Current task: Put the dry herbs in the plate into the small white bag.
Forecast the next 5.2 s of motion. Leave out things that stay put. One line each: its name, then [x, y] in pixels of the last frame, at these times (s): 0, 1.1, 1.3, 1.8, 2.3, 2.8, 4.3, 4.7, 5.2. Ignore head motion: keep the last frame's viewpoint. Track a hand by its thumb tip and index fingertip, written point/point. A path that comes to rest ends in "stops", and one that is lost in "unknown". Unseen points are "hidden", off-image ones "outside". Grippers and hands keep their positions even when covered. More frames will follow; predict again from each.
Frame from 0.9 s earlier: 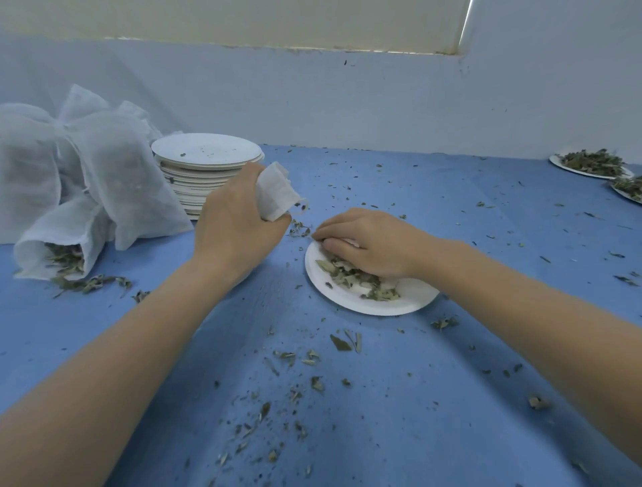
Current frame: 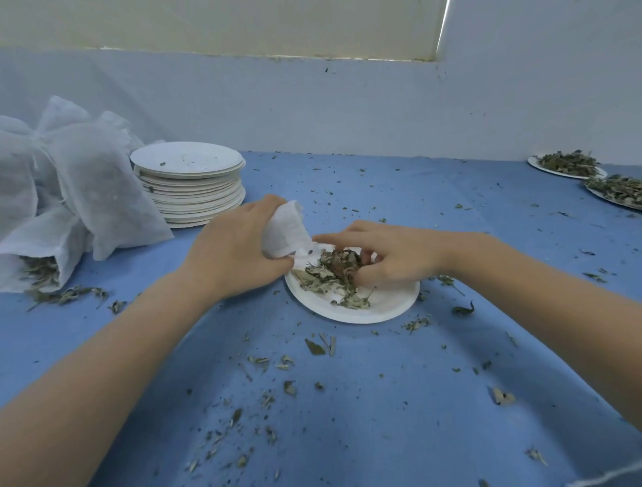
small white bag: [284, 232] [281, 221] [285, 220] [283, 221] [276, 219] [278, 223] [272, 209] [271, 213] [266, 215]
handful of dry herbs: [342, 264] [295, 202] hidden hidden hidden hidden hidden hidden hidden
handful of dry herbs: [332, 287] [332, 287] [332, 287] [332, 287] [331, 281] [343, 300] hidden hidden hidden
left hand: [298, 249]/[288, 204] [315, 235]/[301, 194] [315, 233]/[303, 195] [307, 235]/[293, 195] [295, 231]/[278, 189] [300, 237]/[283, 195] [326, 221]/[294, 177] [313, 233]/[284, 181] [289, 232]/[261, 200]
right hand: [347, 277]/[307, 243] [291, 216]/[270, 216] [294, 219]/[275, 214] [300, 214]/[277, 207] [299, 275]/[309, 269] [338, 287]/[318, 285] [291, 201]/[277, 219] [283, 192]/[264, 205] [325, 336]/[366, 235]

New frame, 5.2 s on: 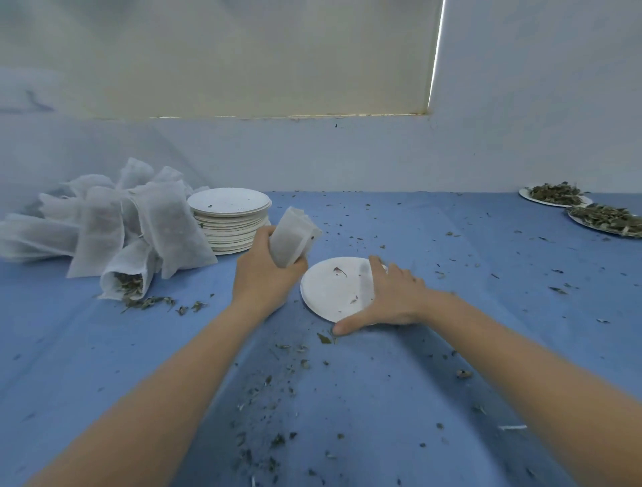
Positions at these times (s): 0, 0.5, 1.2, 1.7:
small white bag: [289, 243] [164, 209] [171, 233] [155, 234]
white paper plate: [345, 289] [263, 197] [219, 195] [219, 190]
left hand: [305, 255]/[285, 233] [198, 224]/[160, 225] [191, 250]/[135, 250] [220, 231]/[191, 217]
right hand: [332, 331]/[366, 258] [240, 226]/[285, 196] [194, 207]/[243, 187] [213, 209]/[251, 183]

